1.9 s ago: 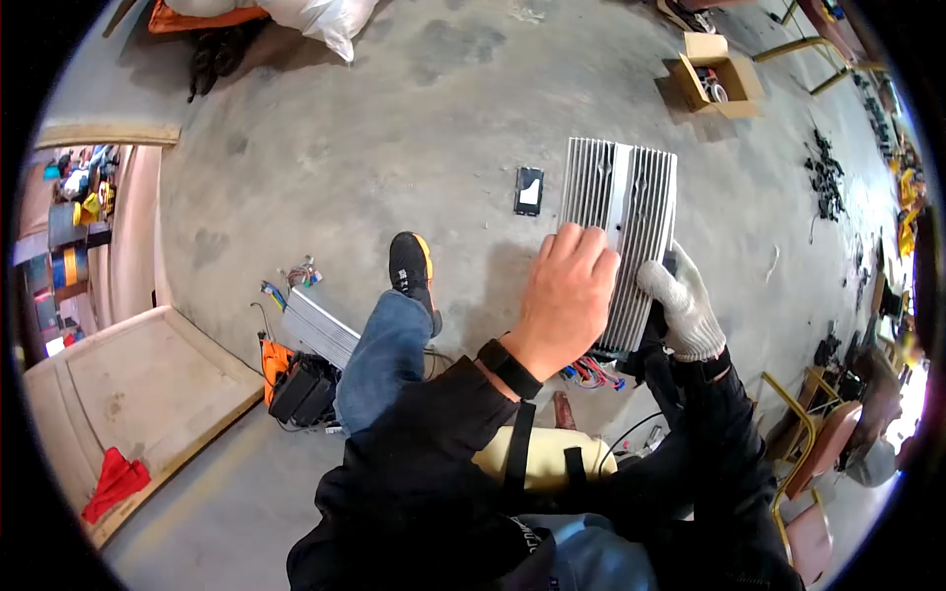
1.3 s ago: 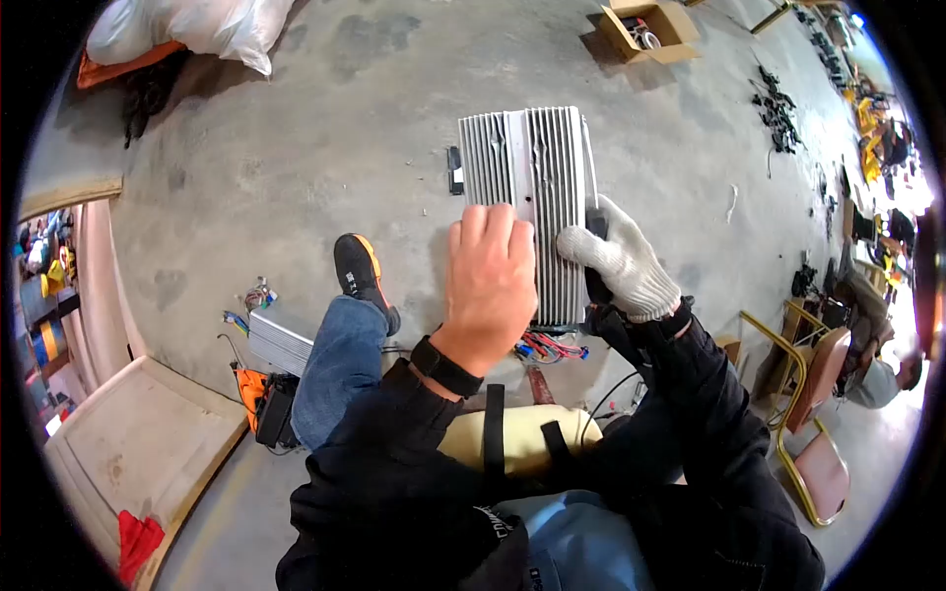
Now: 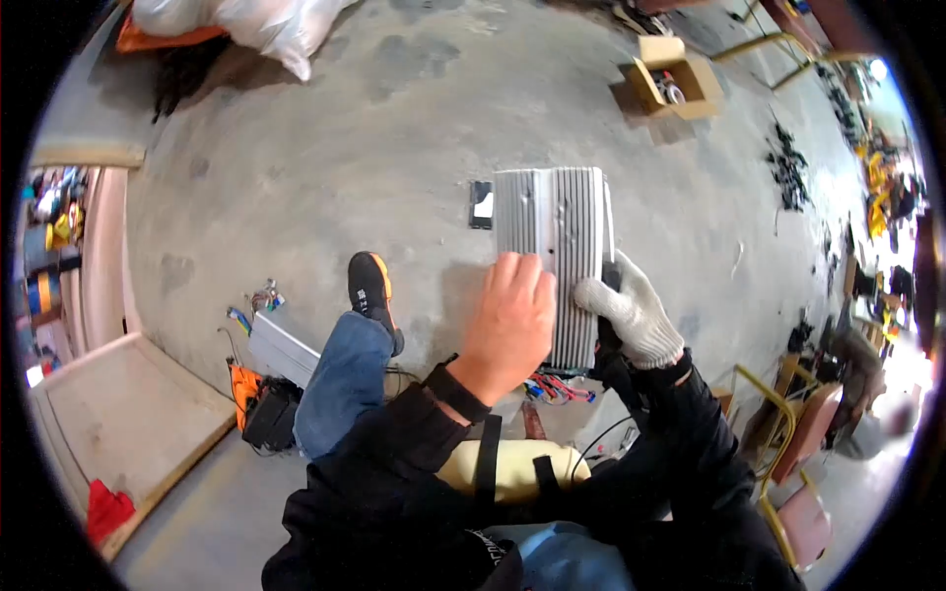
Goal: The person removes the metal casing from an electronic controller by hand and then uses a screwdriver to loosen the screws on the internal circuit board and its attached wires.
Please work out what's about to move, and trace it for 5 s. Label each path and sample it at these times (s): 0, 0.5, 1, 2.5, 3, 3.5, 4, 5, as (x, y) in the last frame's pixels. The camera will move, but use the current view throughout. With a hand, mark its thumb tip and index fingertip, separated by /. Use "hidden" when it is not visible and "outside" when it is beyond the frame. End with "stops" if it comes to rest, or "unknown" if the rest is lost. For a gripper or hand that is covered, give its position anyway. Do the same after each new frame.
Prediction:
ribbed aluminum casing: (551, 263) (555, 251) (552, 263) (552, 259) (554, 257) (552, 257) (567, 260) (614, 252)
green circuit board with metal plate and wires: (556, 384) (547, 389) (553, 385) (560, 385) (562, 383) (561, 384) (567, 378) (594, 368)
screwdriver with black and red handle: (610, 275) (610, 271) (610, 270) (613, 270) (615, 269) (614, 268) (629, 267) (671, 266)
small metal screw: hidden hidden hidden (552, 284) (555, 283) (553, 282) (495, 243) hidden
left hand: (542, 295)/(546, 282) (548, 294)/(547, 281) (544, 291)/(550, 275) (544, 293)/(550, 275) (548, 290)/(553, 275) (549, 292)/(550, 276) (493, 245)/(487, 238) (500, 238)/(459, 222)
right hand: (580, 280)/(577, 255) (583, 277)/(572, 250) (582, 278)/(572, 252) (583, 279)/(576, 259) (587, 277)/(577, 259) (585, 275)/(578, 257) (605, 272)/(583, 248) (653, 267)/(631, 249)

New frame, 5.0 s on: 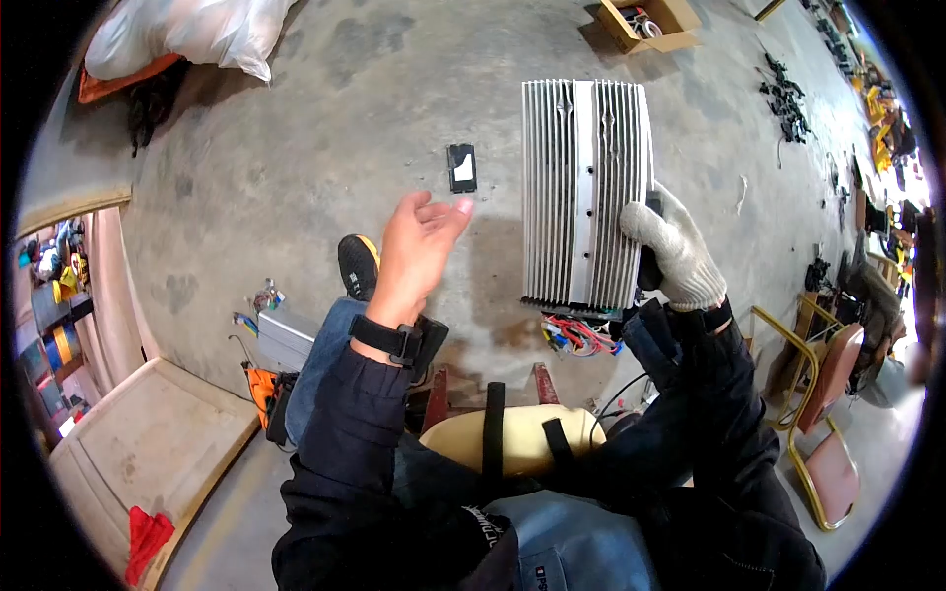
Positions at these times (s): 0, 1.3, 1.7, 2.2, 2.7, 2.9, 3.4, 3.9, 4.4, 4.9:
ribbed aluminum casing: (585, 195) (359, 186) (410, 191) (424, 195) (420, 194) (420, 191) (419, 183) (412, 182) (410, 182) (377, 187)
green circuit board with metal plate and wires: (579, 327) (474, 235) (508, 280) (512, 297) (509, 302) (510, 302) (510, 299) (506, 298) (512, 289) (493, 246)
screwdriver with black and red handle: (653, 202) (582, 198) (550, 227) (550, 232) (541, 234) (541, 233) (543, 231) (546, 226) (551, 221) (601, 187)
left hand: (462, 197)/(422, 188) (331, 184)/(358, 171) (384, 190)/(404, 176) (399, 199)/(419, 184) (402, 202)/(418, 186) unknown
right hand: (628, 205)/(609, 189) (546, 209)/(546, 205) (521, 245)/(525, 225) (521, 261)/(520, 238) (512, 257)/(513, 224) (514, 257)/(518, 224) (513, 250)/(522, 217) (514, 250)/(522, 209) (516, 242)/(521, 201) (565, 179)/(561, 182)

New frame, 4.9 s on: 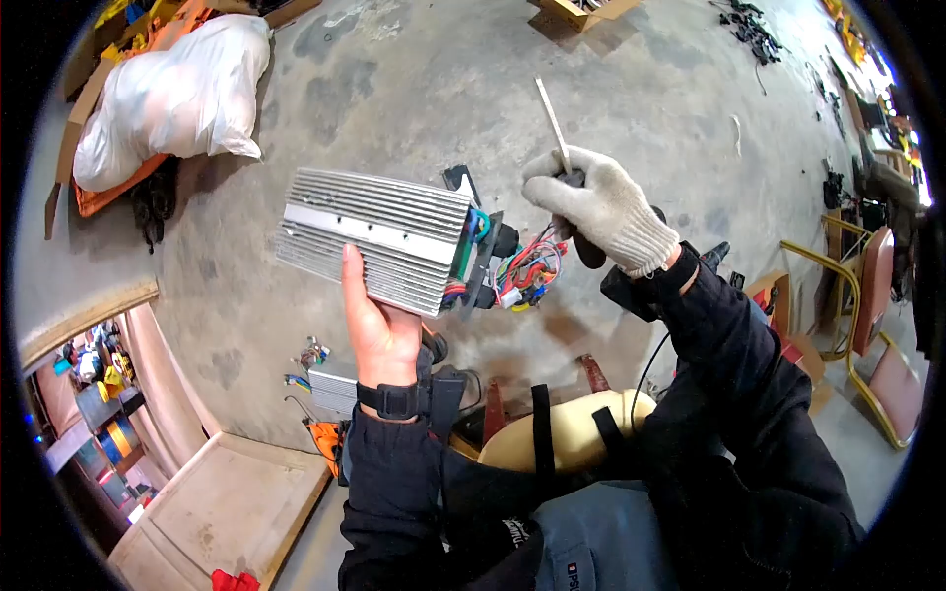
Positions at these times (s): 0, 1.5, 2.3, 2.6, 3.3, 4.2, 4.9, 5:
ribbed aluminum casing: (372, 236) (374, 220) (345, 233) (350, 231) (362, 228) (376, 225) (274, 252) (265, 262)
green circuit board with metal plate and wires: (491, 260) (501, 306) (472, 291) (472, 286) (485, 284) (494, 290) (468, 287) (481, 275)
screwdriver with black and red handle: (571, 177) (525, 239) (524, 246) (525, 244) (536, 244) (544, 242) (567, 261) (578, 253)
left hand: (344, 246)/(367, 223) (360, 257)/(373, 223) (322, 256)/(341, 226) (331, 255)/(348, 227) (345, 251)/(360, 226) (359, 251)/(374, 224) (254, 272)/(270, 240) (238, 283)/(252, 253)
right hand: (533, 182)/(533, 184) (499, 273)/(488, 247) (490, 269)/(483, 242) (486, 268)/(489, 239) (502, 272)/(507, 229) (505, 270)/(497, 241) (539, 299)/(533, 273) (548, 289)/(542, 271)

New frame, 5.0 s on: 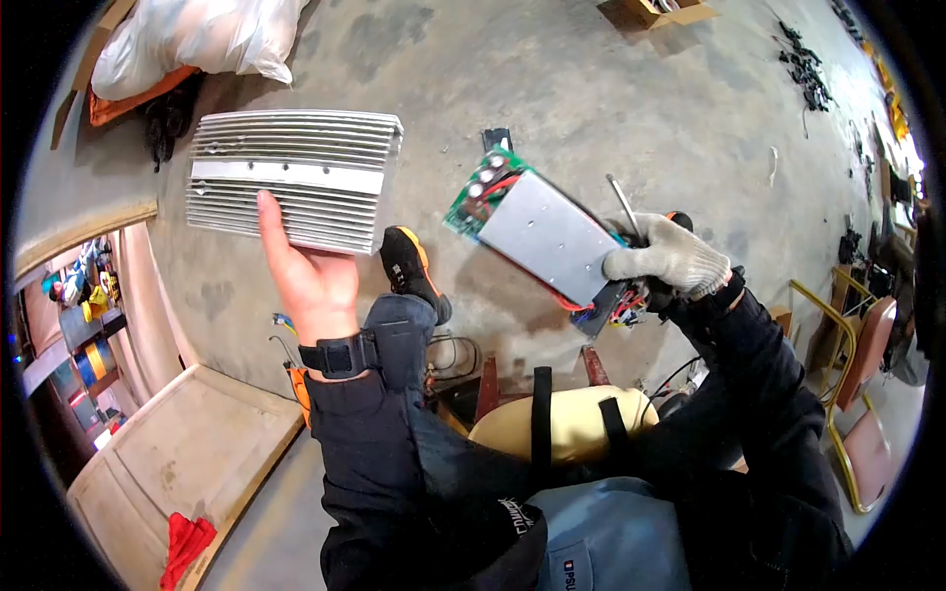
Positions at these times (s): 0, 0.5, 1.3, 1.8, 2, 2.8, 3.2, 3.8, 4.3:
ribbed aluminum casing: (293, 177) (296, 182) (314, 186) (318, 185) (321, 184) (330, 179) (331, 178) (276, 220) (263, 221)
green circuit board with metal plate and wires: (541, 236) (599, 191) (592, 188) (587, 193) (587, 194) (597, 202) stops
screwdriver with black and red handle: (639, 236) (650, 211) (634, 211) (632, 215) (634, 214) (630, 223) (646, 227) (511, 221) (457, 179)
left hand: (257, 195)/(279, 165) (252, 198)/(276, 173) (272, 200)/(290, 179) (279, 198)/(295, 177) unknown
right hand: (607, 266)/(594, 247) (620, 213)/(623, 211) (596, 221)/(618, 206) (595, 229)/(612, 209) (601, 226)/(614, 205) (607, 232)/(602, 229) (623, 230)/(618, 231) (492, 197)/(495, 189) (448, 182)/(453, 181)

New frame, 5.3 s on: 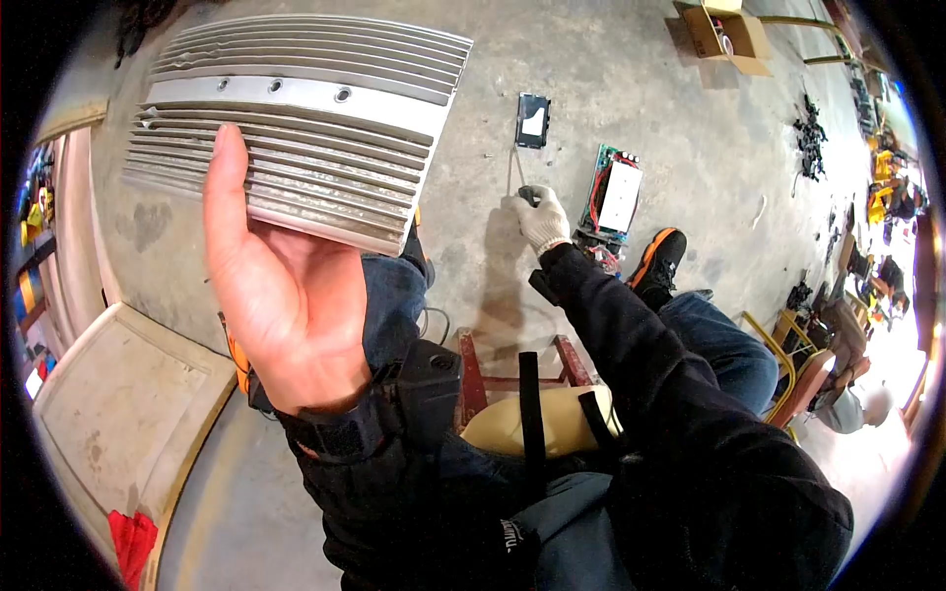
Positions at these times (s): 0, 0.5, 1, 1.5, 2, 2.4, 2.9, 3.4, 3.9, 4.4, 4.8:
ribbed aluminum casing: (303, 121) (312, 120) (323, 121) (327, 124) (335, 117) (344, 114) (422, 94) (445, 159) (466, 126) stops
screwdriver with black and red handle: (526, 191) (514, 164) (521, 193) (507, 191) (541, 202) (551, 211) (661, 184) (784, 200) (757, 217) (795, 222) (803, 232)
right hand: (511, 193)/(526, 191) (502, 165)/(512, 167) (513, 195)/(525, 194) (500, 196)/(513, 189) (532, 208)/(550, 200) (546, 215)/(559, 212) (658, 205)/(664, 173) (782, 227)/(788, 194) (760, 241)/(765, 215) (791, 224)/(802, 209) (806, 249)/(802, 233)

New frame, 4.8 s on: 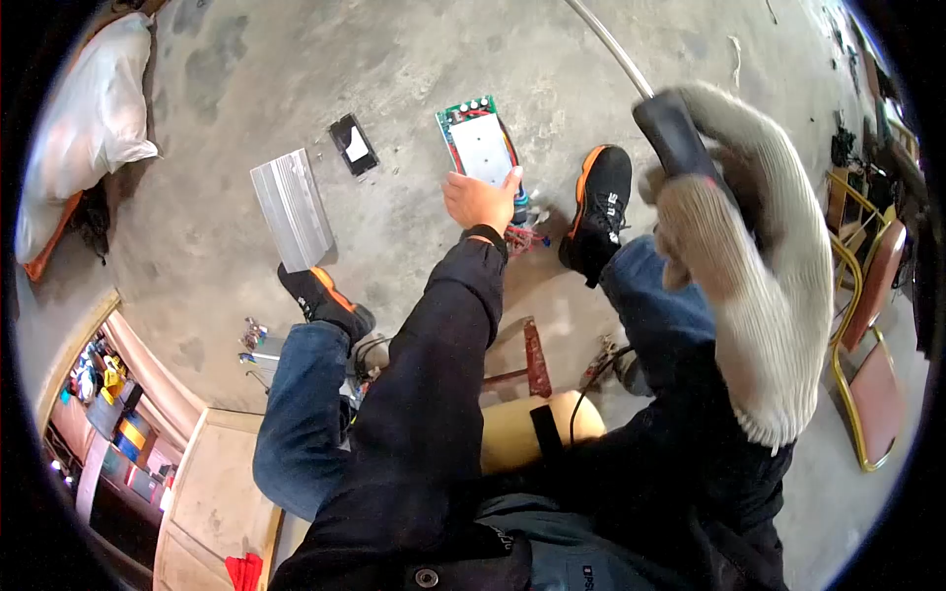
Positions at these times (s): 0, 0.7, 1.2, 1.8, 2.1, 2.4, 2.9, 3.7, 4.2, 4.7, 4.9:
green circuit board with metal plate and wires: (480, 155) (478, 160) (393, 199) (204, 355) (194, 334) (197, 341) (222, 327) (217, 343) (199, 318) (221, 306) (232, 303)
screwdriver with black and red handle: (662, 118) (671, 126) (641, 39) (184, 276) (195, 259) (272, 333) (283, 301) (224, 279) (298, 248) (318, 345) (326, 336)
left hand: (513, 169)/(448, 171) (498, 169)/(476, 174) (403, 227)/(413, 210) (256, 390)/(247, 286) (235, 389)/(249, 281) (212, 413)/(248, 270) (233, 360)/(240, 244) (228, 338)/(247, 261) (219, 317)/(208, 264) (264, 325)/(232, 267) (276, 316)/(235, 259)
right hand: (654, 186)/(693, 109) (677, 181)/(697, 110) (672, 136)/(623, 36) (256, 423)/(236, 290) (245, 425)/(256, 262) (256, 432)/(256, 248) (276, 410)/(280, 242) (257, 386)/(259, 269) (293, 316)/(307, 186) (289, 363)/(297, 306) (298, 353)/(308, 305)

